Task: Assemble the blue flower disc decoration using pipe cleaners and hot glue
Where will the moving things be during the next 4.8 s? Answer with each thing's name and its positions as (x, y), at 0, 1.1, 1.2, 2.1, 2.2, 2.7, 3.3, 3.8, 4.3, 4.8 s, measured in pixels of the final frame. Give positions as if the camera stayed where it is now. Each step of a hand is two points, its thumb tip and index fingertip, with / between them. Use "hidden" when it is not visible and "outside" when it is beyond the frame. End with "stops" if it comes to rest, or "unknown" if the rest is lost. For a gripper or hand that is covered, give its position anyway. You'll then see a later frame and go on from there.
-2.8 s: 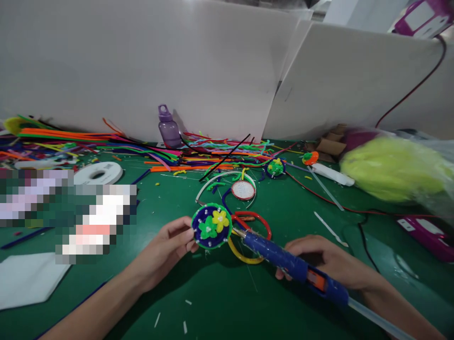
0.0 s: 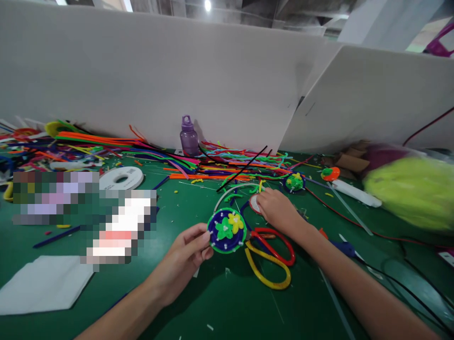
left hand: (211, 233)/(215, 236) (210, 231)/(215, 235) (211, 230)/(216, 235) (209, 229)/(213, 231) (209, 229)/(212, 233) (209, 228)/(212, 233) (210, 228)/(215, 231) (211, 230)/(216, 229) (210, 230)/(217, 226) (215, 236)/(218, 239)
right hand: (262, 205)/(260, 206) (262, 195)/(262, 198) (264, 193)/(264, 198) (247, 228)/(243, 227) (248, 225)/(244, 224) (241, 221)/(242, 225) (240, 222)/(242, 227) (240, 222)/(243, 226) (240, 220)/(241, 223) (241, 214)/(244, 225)

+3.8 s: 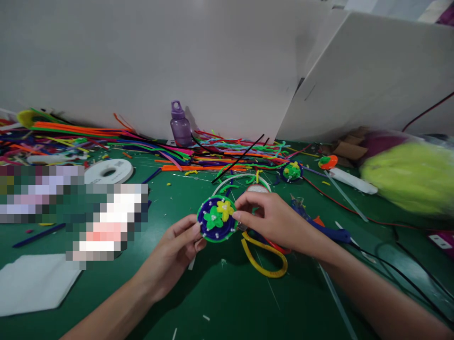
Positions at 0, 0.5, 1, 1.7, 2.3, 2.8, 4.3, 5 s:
left hand: (203, 224)/(209, 222) (203, 224)/(210, 220) (208, 230)/(211, 233) (205, 226)/(211, 234) (208, 231)/(209, 232) (208, 229)/(208, 232) (206, 229)/(207, 231) (206, 227)/(206, 224)
right hand: (234, 215)/(238, 218) (234, 212)/(235, 216) (235, 206)/(238, 217) (234, 210)/(236, 217) (233, 210)/(235, 219) (233, 211)/(236, 219) (231, 225)/(237, 227) (228, 231)/(230, 224)

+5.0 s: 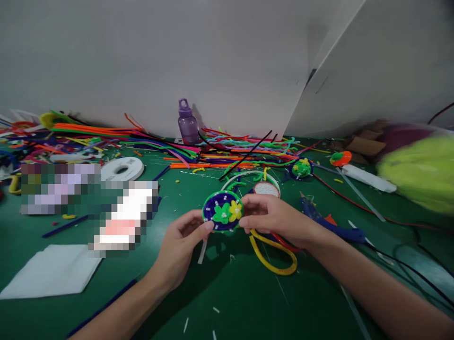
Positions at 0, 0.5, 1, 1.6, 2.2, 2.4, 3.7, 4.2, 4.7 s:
blue flower disc with green rim: (223, 212) (223, 214) (222, 215) (223, 216) (222, 219) (224, 223) (230, 231) stops
left hand: (215, 222)/(215, 219) (220, 230)/(217, 221) (210, 223)/(214, 228) (203, 222)/(208, 236) (209, 225)/(209, 228) (214, 230)/(217, 234) (218, 236)/(220, 241) (218, 237)/(221, 241) (220, 238)/(222, 244)
right hand: (237, 226)/(239, 220) (231, 228)/(229, 222) (233, 229)/(233, 226) (233, 229)/(232, 224) (252, 207)/(249, 210) (242, 218)/(240, 216) (251, 207)/(242, 211) (248, 215)/(240, 218) (249, 215)/(241, 219)

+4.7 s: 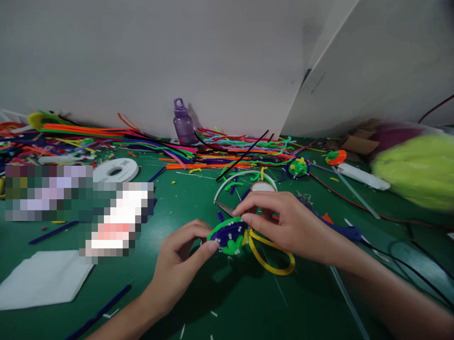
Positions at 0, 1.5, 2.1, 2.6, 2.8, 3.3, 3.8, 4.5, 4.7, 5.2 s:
blue flower disc with green rim: (228, 236) (228, 246) (228, 250) (227, 248) (227, 249) (228, 251) (227, 249) (232, 271) (231, 265) (229, 263)
left hand: (217, 241)/(219, 247) (213, 239)/(211, 251) (217, 239)/(213, 252) (216, 236)/(212, 250) (217, 236)/(213, 249) (218, 238)/(214, 250) (217, 238)/(213, 250) (225, 248)/(217, 261) (223, 242)/(215, 257) (221, 239)/(214, 255)
right hand: (246, 216)/(238, 221) (247, 230)/(245, 234) (244, 233)/(249, 238) (250, 223)/(247, 225) (247, 235)/(243, 235) (249, 222)/(255, 227) (246, 236)/(245, 235) (250, 218)/(251, 223) (252, 221)/(254, 229) (249, 243)/(251, 246)

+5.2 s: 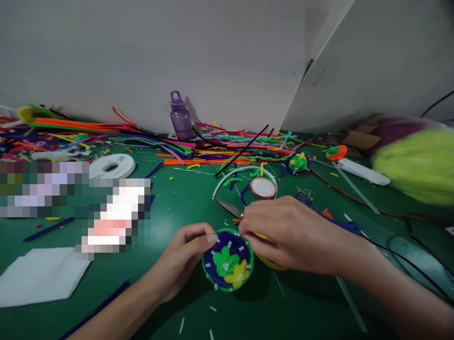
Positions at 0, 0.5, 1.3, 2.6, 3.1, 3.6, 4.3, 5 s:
blue flower disc with green rim: (228, 260) (227, 274) (231, 252) (224, 287) (230, 243) (229, 229) (220, 217) (208, 230)
left hand: (219, 235)/(212, 251) (216, 244)/(209, 257) (219, 235)/(213, 248) (218, 254)/(207, 265) (216, 229)/(211, 244) (212, 222)/(217, 228) (199, 213)/(207, 203) (207, 221)/(207, 223)
right hand: (248, 240)/(250, 242) (248, 243)/(257, 253) (244, 209)/(229, 207) (248, 229)/(246, 235) (244, 209)/(231, 209) (238, 212)/(239, 219) (237, 230)/(231, 227) (229, 255)/(223, 238)

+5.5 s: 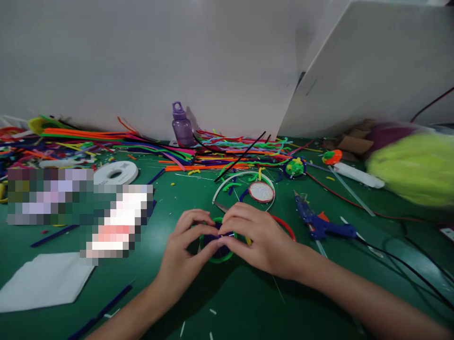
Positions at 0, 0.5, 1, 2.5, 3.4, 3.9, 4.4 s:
blue flower disc with green rim: (217, 242) (222, 243) (223, 245) (225, 249) stops
blue hot glue gun: (319, 225) (319, 225) (319, 225) (326, 234) (302, 247) (301, 248) (321, 240)
left hand: (220, 239)/(222, 236) (220, 238)/(224, 240) (223, 240)/(227, 240) (227, 245)/(230, 244) stops
right hand: (221, 241)/(218, 240) (263, 187)/(260, 192) (256, 194)/(256, 196) (366, 261)/(313, 255) (344, 280)/(296, 269) (339, 279)/(295, 269) (347, 271)/(301, 251)

